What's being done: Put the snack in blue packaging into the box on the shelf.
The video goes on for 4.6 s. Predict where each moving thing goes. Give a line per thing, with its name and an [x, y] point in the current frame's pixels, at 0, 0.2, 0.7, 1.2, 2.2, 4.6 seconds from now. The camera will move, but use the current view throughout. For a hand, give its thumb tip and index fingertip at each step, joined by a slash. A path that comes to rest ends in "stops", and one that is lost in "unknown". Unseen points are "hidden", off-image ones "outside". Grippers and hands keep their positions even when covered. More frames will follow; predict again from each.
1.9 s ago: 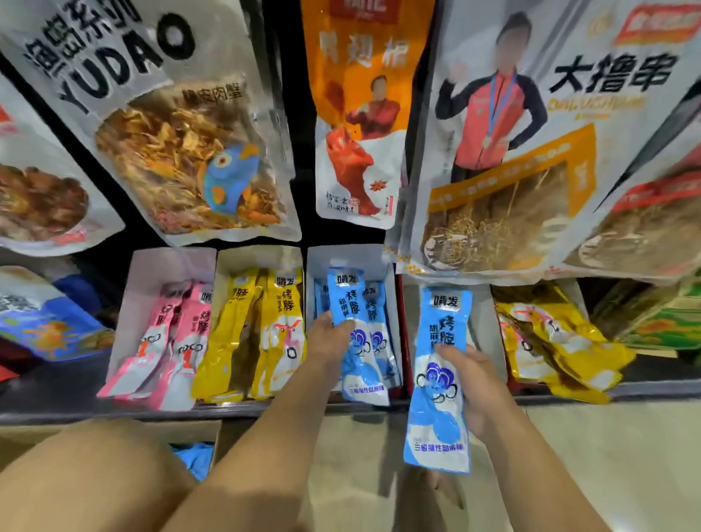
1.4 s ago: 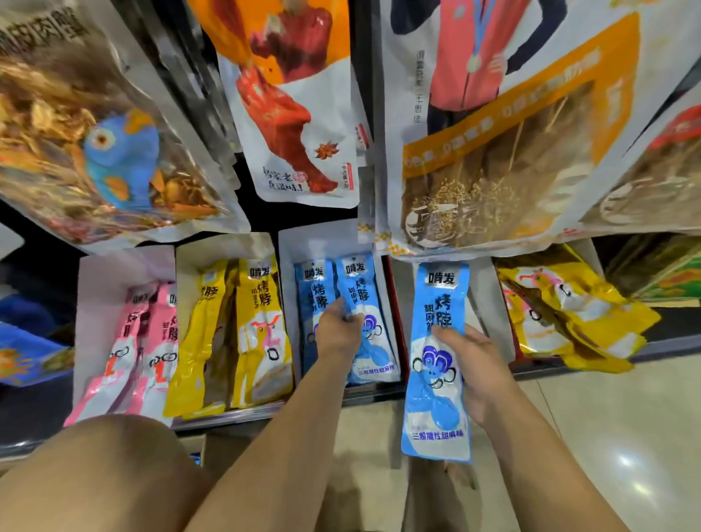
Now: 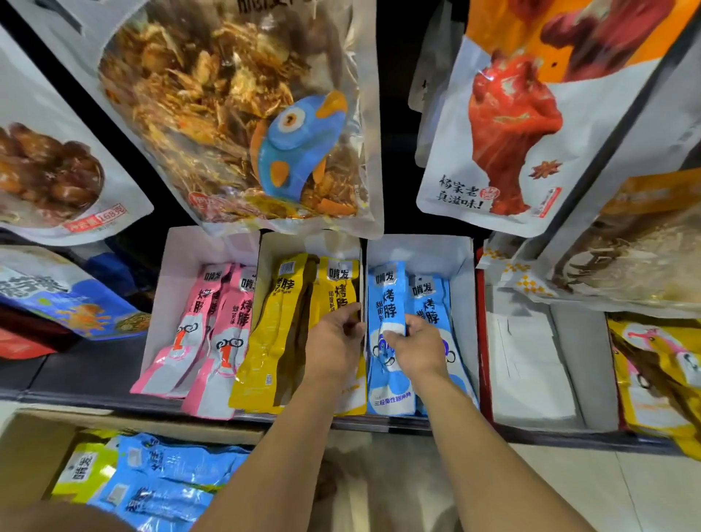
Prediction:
blue snack packet: hidden hidden hidden hidden outside [178, 434]
left hand: [360, 323]/[359, 305] [360, 323]/[360, 303] [378, 386]/[359, 356] [291, 523]/[279, 463] outside outside/[120, 523]
right hand: [386, 333]/[388, 325] [393, 340]/[405, 319] [406, 390]/[421, 354] [389, 514]/[389, 432] outside/[142, 486] [175, 467]/[176, 451]

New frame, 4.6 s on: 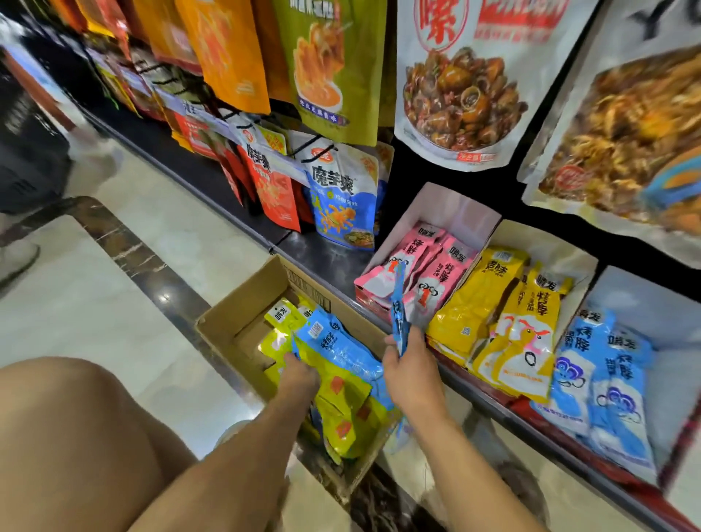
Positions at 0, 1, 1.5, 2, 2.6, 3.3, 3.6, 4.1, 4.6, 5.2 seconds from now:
blue snack packet: [342, 351] [444, 377] [572, 418] [626, 398] [615, 396] [630, 386] stops
blue snack packet: [401, 327] [546, 406] [689, 520] outside outside [595, 384] [572, 366] [581, 367] stops
left hand: [306, 378]/[307, 362] [462, 361]/[463, 349] [612, 410]/[618, 402] [647, 391]/[654, 383] [645, 391]/[621, 355] [562, 341]/[569, 332] [557, 342]/[557, 322] [580, 352]/[569, 325] [525, 392]/[517, 349] [342, 364]/[336, 337]
right hand: [392, 347]/[393, 337] [536, 383]/[506, 370] [698, 497]/[660, 465] outside outside [606, 368]/[607, 366] [582, 357]/[588, 353] [602, 356]/[626, 348] [580, 414]/[603, 372] [424, 385]/[433, 331]

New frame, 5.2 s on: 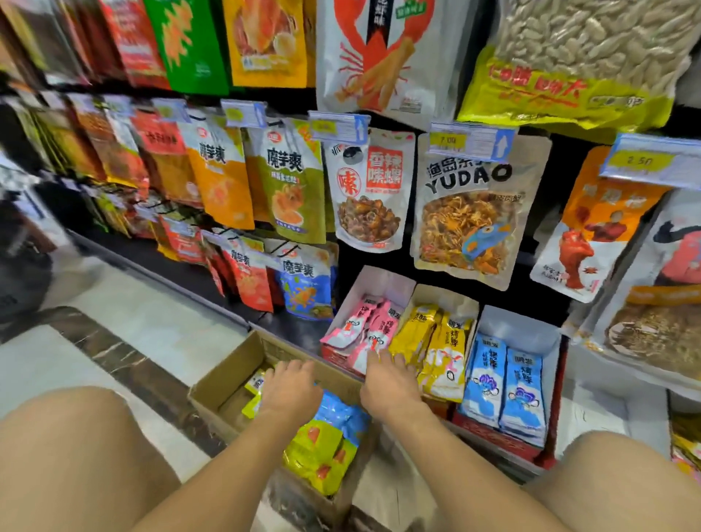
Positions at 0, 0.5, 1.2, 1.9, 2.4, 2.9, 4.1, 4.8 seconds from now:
blue snack packet: hidden hidden [286, 381] [286, 381] [314, 395] [326, 403] [381, 370] [490, 384]
blue snack packet: hidden hidden hidden [303, 375] [345, 359] [350, 360] [434, 375] [559, 438]
left hand: [316, 383]/[310, 369] [270, 397]/[263, 383] [275, 407]/[266, 396] [288, 411]/[279, 409] [329, 399]/[307, 410] [325, 400]/[316, 406] [390, 357]/[388, 347] [499, 385]/[500, 377]
right hand: [373, 388]/[375, 353] [317, 407]/[323, 380] [317, 421]/[315, 409] [310, 384]/[312, 371] [339, 360]/[348, 350] [343, 357]/[351, 353] [411, 342]/[443, 339] [565, 415]/[544, 410]

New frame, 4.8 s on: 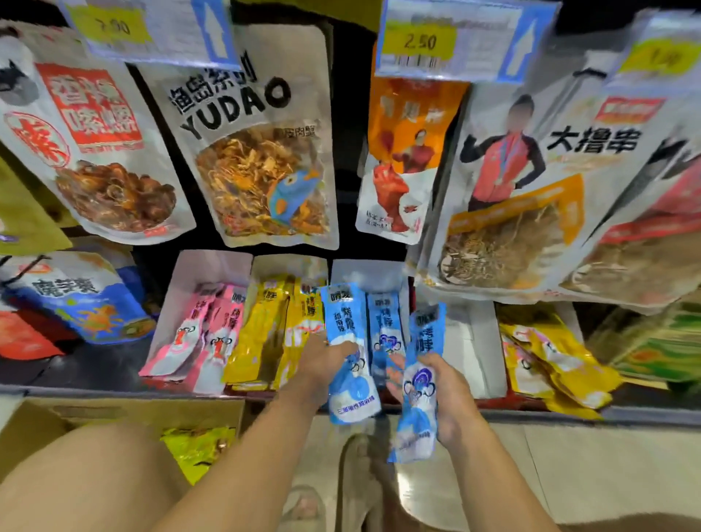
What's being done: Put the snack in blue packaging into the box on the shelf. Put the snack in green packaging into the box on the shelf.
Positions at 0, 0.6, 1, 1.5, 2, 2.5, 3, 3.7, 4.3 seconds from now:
blue snack packet: [349, 353] [390, 337] [391, 329] stops
blue snack packet: [419, 383] [446, 371] [418, 359] [363, 324] [346, 335] stops
left hand: [357, 352]/[357, 342] [390, 334]/[373, 318] [363, 325]/[349, 309] [325, 329]/[329, 315] [325, 328]/[324, 313] [309, 347]/[304, 328] [222, 422]/[207, 400] [53, 527]/[36, 501] [64, 519]/[54, 502]
right hand: [420, 361]/[403, 360] [449, 349]/[429, 346] [422, 334]/[402, 336] [362, 315]/[362, 313] [350, 328]/[356, 318] [337, 349]/[348, 327] [276, 406]/[283, 353] [117, 508]/[130, 455] [145, 520]/[124, 469]

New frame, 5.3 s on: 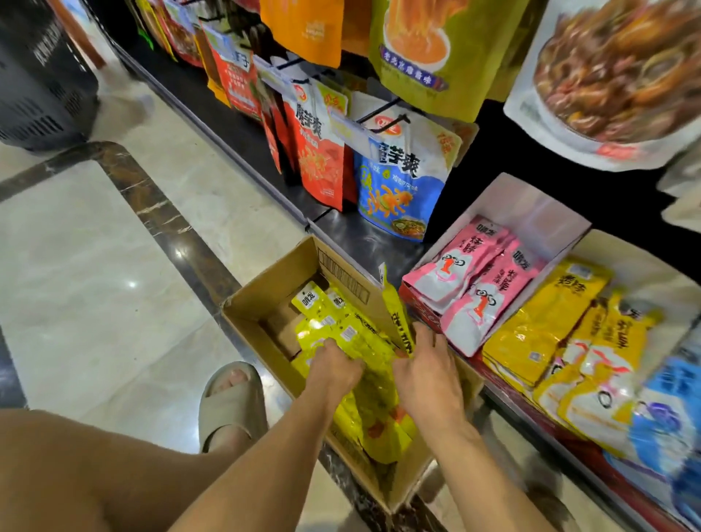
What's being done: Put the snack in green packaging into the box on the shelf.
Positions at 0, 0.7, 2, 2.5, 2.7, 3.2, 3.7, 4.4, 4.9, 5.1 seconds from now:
green snack packet: hidden [367, 363] [371, 368] [384, 387] [421, 444] [621, 513] outside outside outside outside
green snack packet: [401, 327] [427, 331] [433, 343] [494, 364] [551, 410] outside outside outside outside outside
left hand: [360, 358]/[334, 347] [392, 351]/[328, 333] [358, 348]/[314, 327] [430, 331]/[381, 310] [467, 345]/[467, 373] [644, 420]/[667, 458] outside outside outside outside
right hand: [400, 366]/[415, 329] [425, 358]/[441, 319] [424, 359]/[437, 328] [479, 381]/[483, 362] [533, 408]/[540, 408] outside outside outside outside outside

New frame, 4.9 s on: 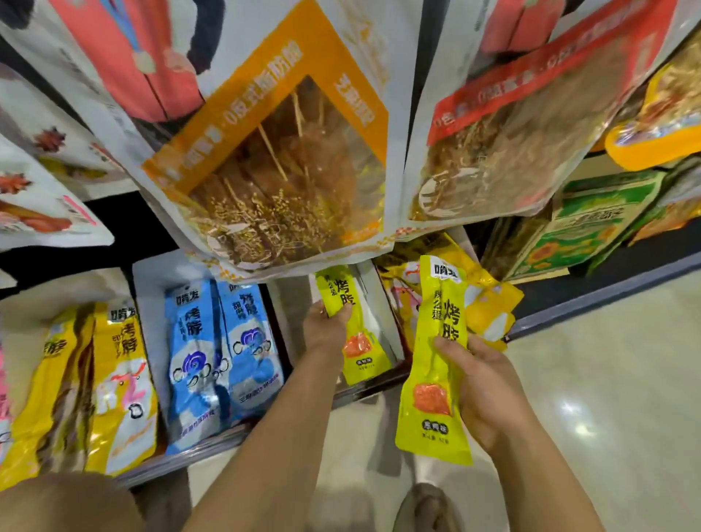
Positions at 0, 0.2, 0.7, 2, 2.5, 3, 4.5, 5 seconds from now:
green snack packet: [437, 359] [438, 358] [398, 343] [304, 333] [303, 320] [303, 320] hidden hidden
left hand: [348, 308]/[338, 307] [353, 319]/[339, 302] [315, 305]/[307, 293] [269, 330]/[253, 295] [210, 433]/[199, 383] outside outside outside
right hand: [435, 342]/[431, 327] [439, 341]/[434, 327] [399, 326]/[396, 314] [299, 338]/[321, 309] [279, 422]/[290, 372] outside/[90, 491] outside outside

